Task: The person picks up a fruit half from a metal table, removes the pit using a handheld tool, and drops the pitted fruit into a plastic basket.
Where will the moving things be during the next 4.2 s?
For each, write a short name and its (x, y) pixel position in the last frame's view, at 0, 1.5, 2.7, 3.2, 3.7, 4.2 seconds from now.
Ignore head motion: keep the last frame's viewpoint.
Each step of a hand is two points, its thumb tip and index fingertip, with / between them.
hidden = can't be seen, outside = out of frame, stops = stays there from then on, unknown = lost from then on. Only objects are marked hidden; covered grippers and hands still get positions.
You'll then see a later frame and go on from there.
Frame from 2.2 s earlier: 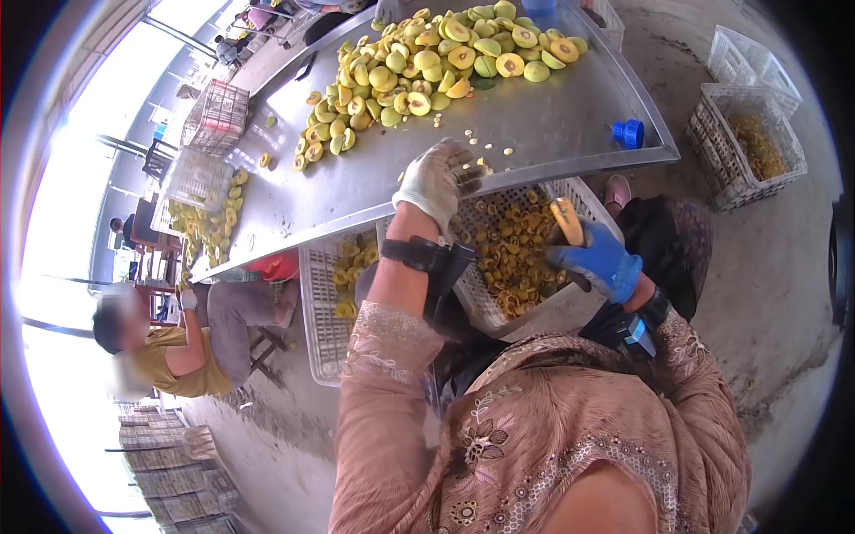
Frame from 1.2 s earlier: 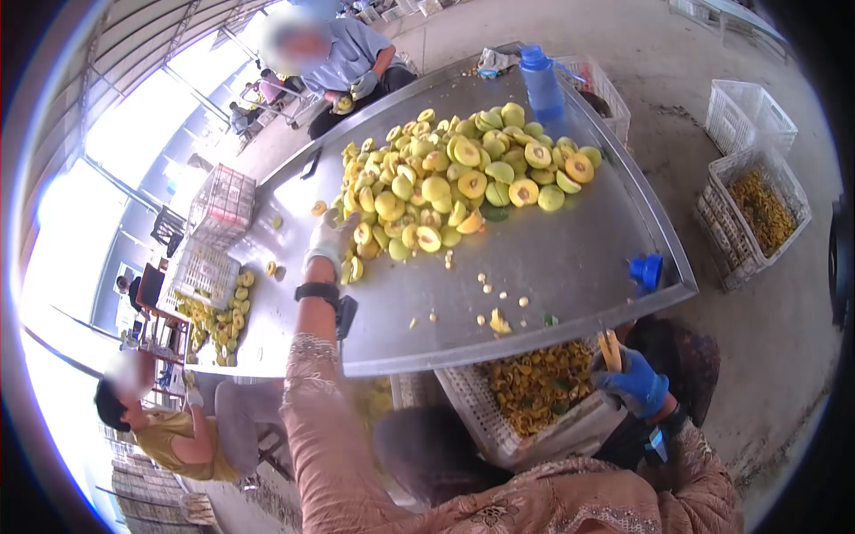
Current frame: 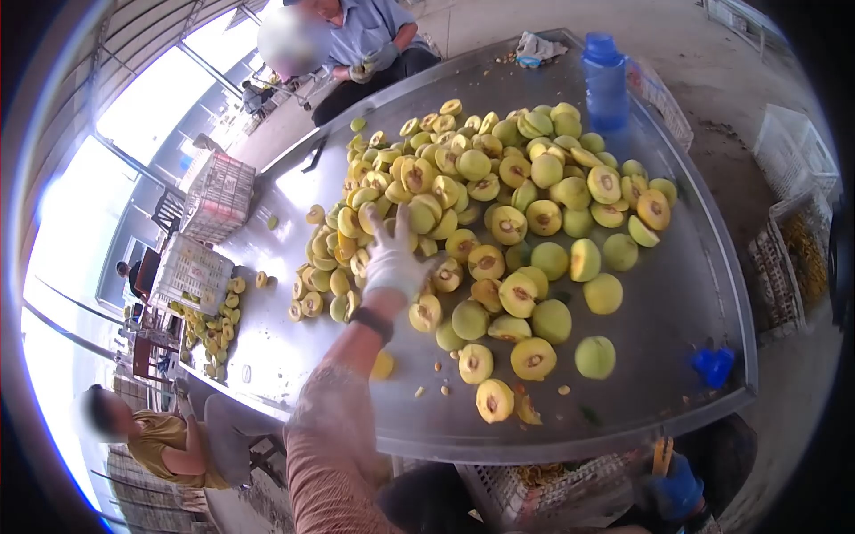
wooden-handled pitting tool: (663, 457) (600, 497) outside outside outside (536, 526)
yellow-green fruit half: hidden hidden outside outside outside (516, 533)
pile of fruit halves: (488, 214) (480, 187) stops
left hand: (441, 254)/(396, 203) (424, 319)/(418, 286) outside/(443, 531) outside/(440, 520) outside (506, 529)/(517, 513)
right hand: (639, 479)/(639, 472) (587, 517)/(588, 514) outside outside outside outside/(528, 525)

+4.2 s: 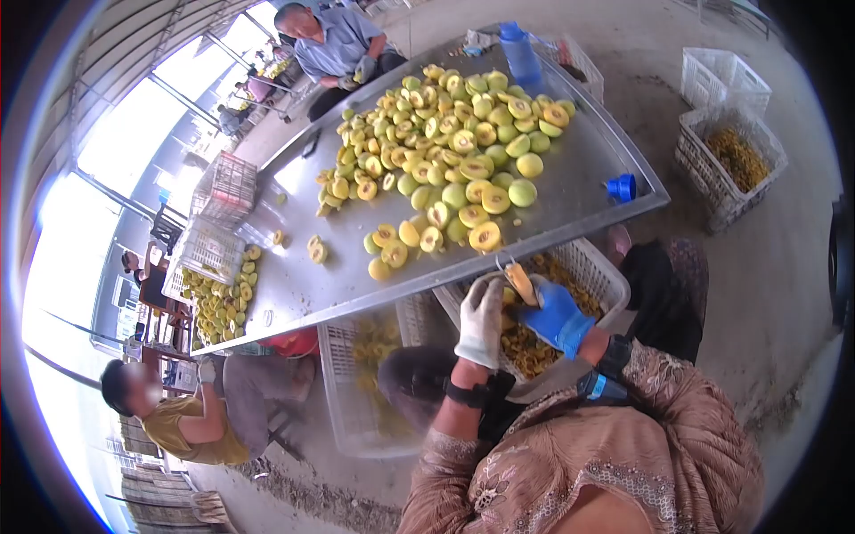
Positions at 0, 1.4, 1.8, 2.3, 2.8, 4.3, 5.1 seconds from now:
wooden-handled pitting tool: (520, 282) (522, 324) (524, 325) (527, 322) (543, 322) (556, 351) (549, 374)
yellow-green fruit half: (508, 296) (501, 305) (507, 305) (512, 305) (520, 308) (529, 317) (519, 340)
left hand: (497, 284)/(502, 277) (472, 284)/(502, 271) (484, 283)/(497, 277) (498, 284)/(503, 275) (511, 286)/(523, 279) (553, 307)/(558, 298) (544, 336)/(549, 319)
right hand: (509, 312)/(515, 289) (517, 347)/(516, 331) (520, 354)/(513, 345) (521, 348)/(517, 331) (556, 348)/(540, 357) (558, 380)/(564, 384) (557, 400)/(558, 406)

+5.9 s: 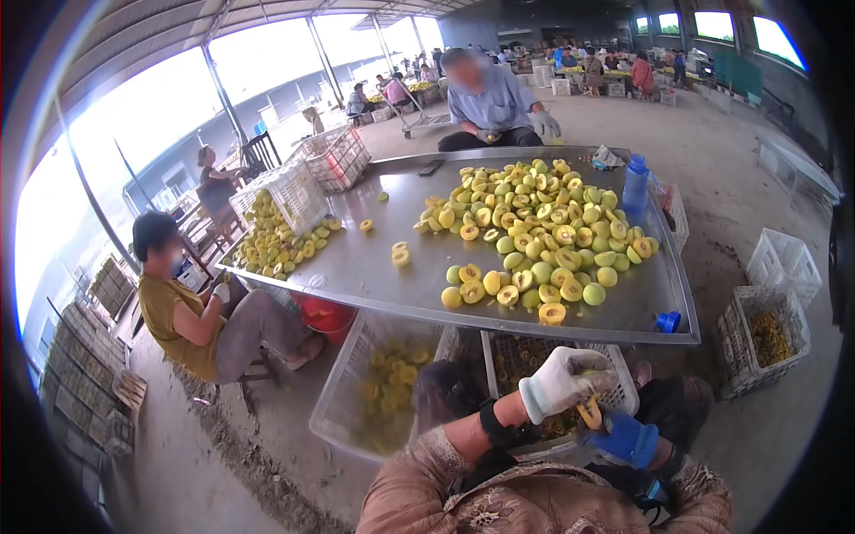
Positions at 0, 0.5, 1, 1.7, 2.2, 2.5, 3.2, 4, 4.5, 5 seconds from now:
wooden-handled pitting tool: (589, 411) (602, 413) (563, 385) (589, 395) (560, 357) (543, 362) (543, 376) (553, 377) (549, 382) (564, 400)
yellow-green fruit half: (589, 380) (608, 374) (502, 339) hidden hidden hidden hidden hidden hidden hidden
yellow-green fruit half: (452, 298) (452, 298) (452, 298) (450, 290) (484, 299) (510, 332) (535, 356) (547, 356) (550, 356) hidden
left hand: (608, 383)/(609, 377) (628, 384)/(631, 377) (502, 317)/(509, 318) (465, 296)/(457, 286) (472, 277)/(493, 280) (501, 310)/(517, 308) (532, 336)/(540, 340) (551, 339)/(561, 345) (540, 329)/(558, 339) (430, 316)/(416, 303)
right hand: (574, 440)/(574, 424) (600, 439)/(594, 439) (557, 406)/(561, 412) (582, 410)/(588, 414) (553, 377)/(554, 372) (530, 382)/(536, 376) (531, 394)/(534, 382) (545, 401)/(550, 405) (554, 395)/(555, 409) (561, 413)/(568, 419)

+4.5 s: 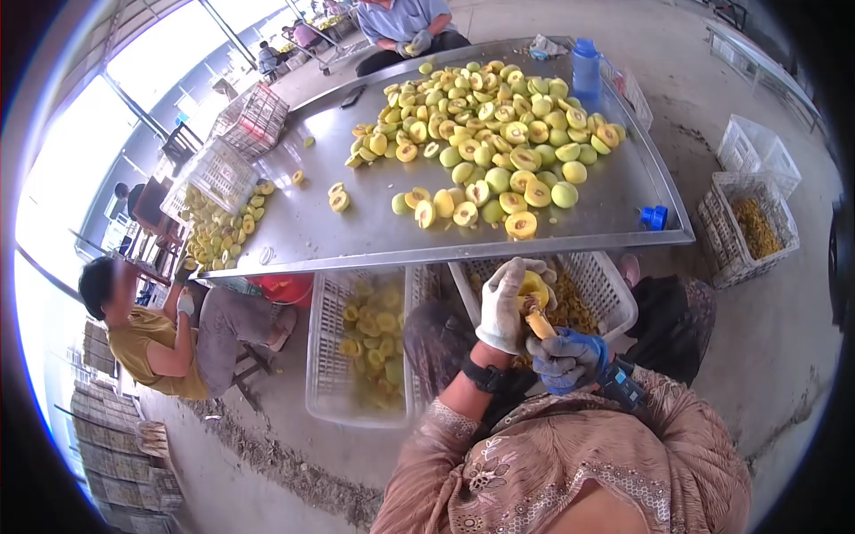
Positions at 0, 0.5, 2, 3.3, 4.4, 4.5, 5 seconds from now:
wooden-handled pitting tool: (538, 323) (557, 323) (532, 309) (547, 309) (560, 306) (563, 307) (575, 306)
yellow-green fruit half: (425, 214) (425, 214) (514, 278) (526, 288) (413, 298) (384, 289) hidden
left hand: (513, 260)/(537, 265) (381, 264)/(363, 254) (498, 260)/(506, 257) (514, 262)/(528, 268) (404, 273)/(414, 274) (393, 284)/(378, 276) (467, 216)/(465, 194)
right hand: (548, 339)/(552, 354) (557, 339)/(566, 344) (521, 331)/(526, 321) (553, 344)/(547, 346) (558, 326)/(555, 330) (561, 323)/(560, 329) (572, 320)/(575, 330)

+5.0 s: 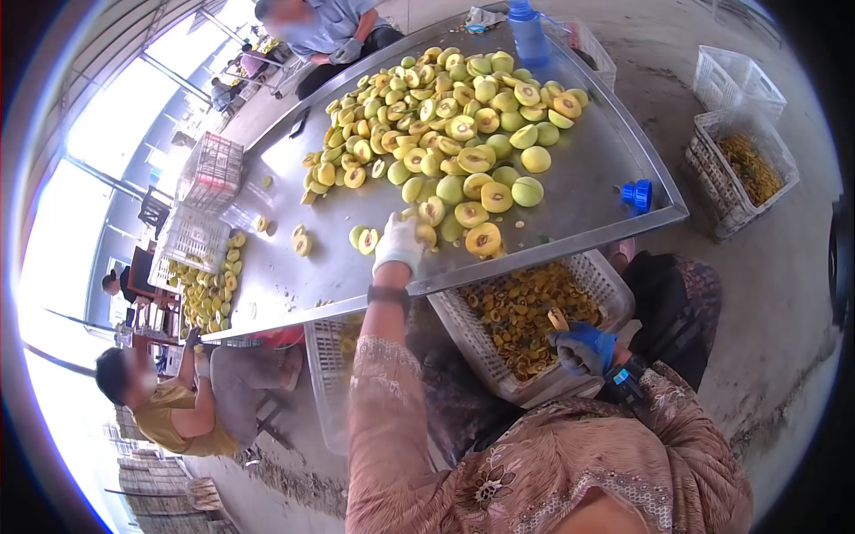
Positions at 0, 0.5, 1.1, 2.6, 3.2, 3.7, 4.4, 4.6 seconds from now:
wooden-handled pitting tool: (557, 320) (553, 315) (497, 342) (513, 359) (524, 367) (523, 372) (532, 342) (554, 333)
yellow-green fruit half: (423, 235) (414, 252) (460, 337) (508, 354) (513, 355) (511, 355) (450, 358) hidden
left hand: (424, 242)/(416, 217) (415, 237)/(412, 225) (425, 307)/(456, 291) (475, 320)/(493, 321) (485, 319)/(510, 321) (501, 312)/(521, 333) (417, 325)/(443, 323) (365, 331)/(349, 323)
right hand: (556, 337)/(561, 346) (547, 336)/(558, 345) (489, 376)/(489, 362) (509, 392)/(503, 370) (527, 406)/(533, 404) (525, 404)/(530, 407) (536, 369)/(538, 373) (562, 350)/(554, 352)

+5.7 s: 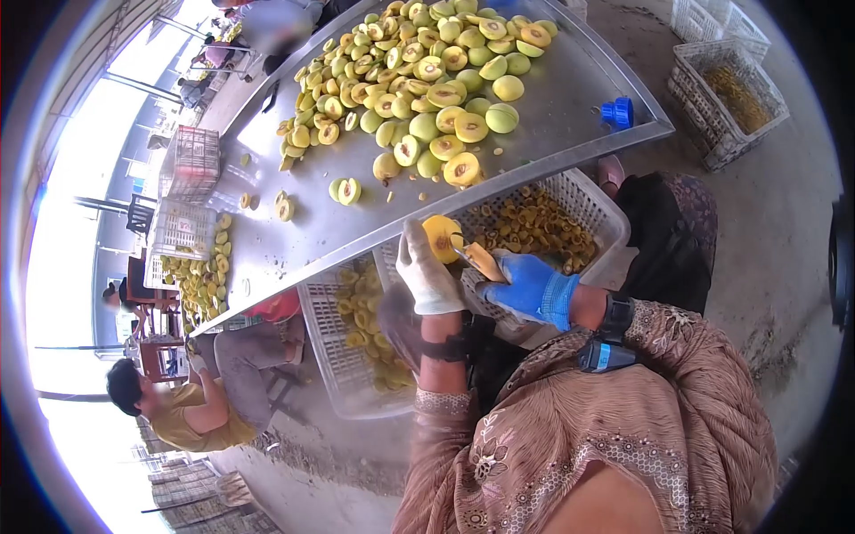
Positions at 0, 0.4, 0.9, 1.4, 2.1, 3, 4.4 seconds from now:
wooden-handled pitting tool: (482, 262) (488, 278) (500, 288) (540, 260) (540, 251) (493, 265) (511, 296)
yellow-green fruit half: (442, 239) (464, 256) (475, 262) (356, 302) hidden hidden hidden
yellow-green fruit half: (349, 191) (349, 191) (349, 191) (349, 191) (355, 182) (472, 272) (490, 267)
left hand: (406, 222)/(427, 221) (424, 238)/(454, 236) (431, 248)/(476, 239) (338, 287)/(341, 285) (372, 192)/(365, 179) (440, 248)/(465, 238) (452, 236)/(483, 235)
right hand: (479, 290)/(481, 266) (492, 307)/(497, 278) (514, 325)/(503, 325) (543, 283)/(549, 277) (539, 273)/(548, 272) (490, 290)/(489, 256) (522, 316)/(522, 329)

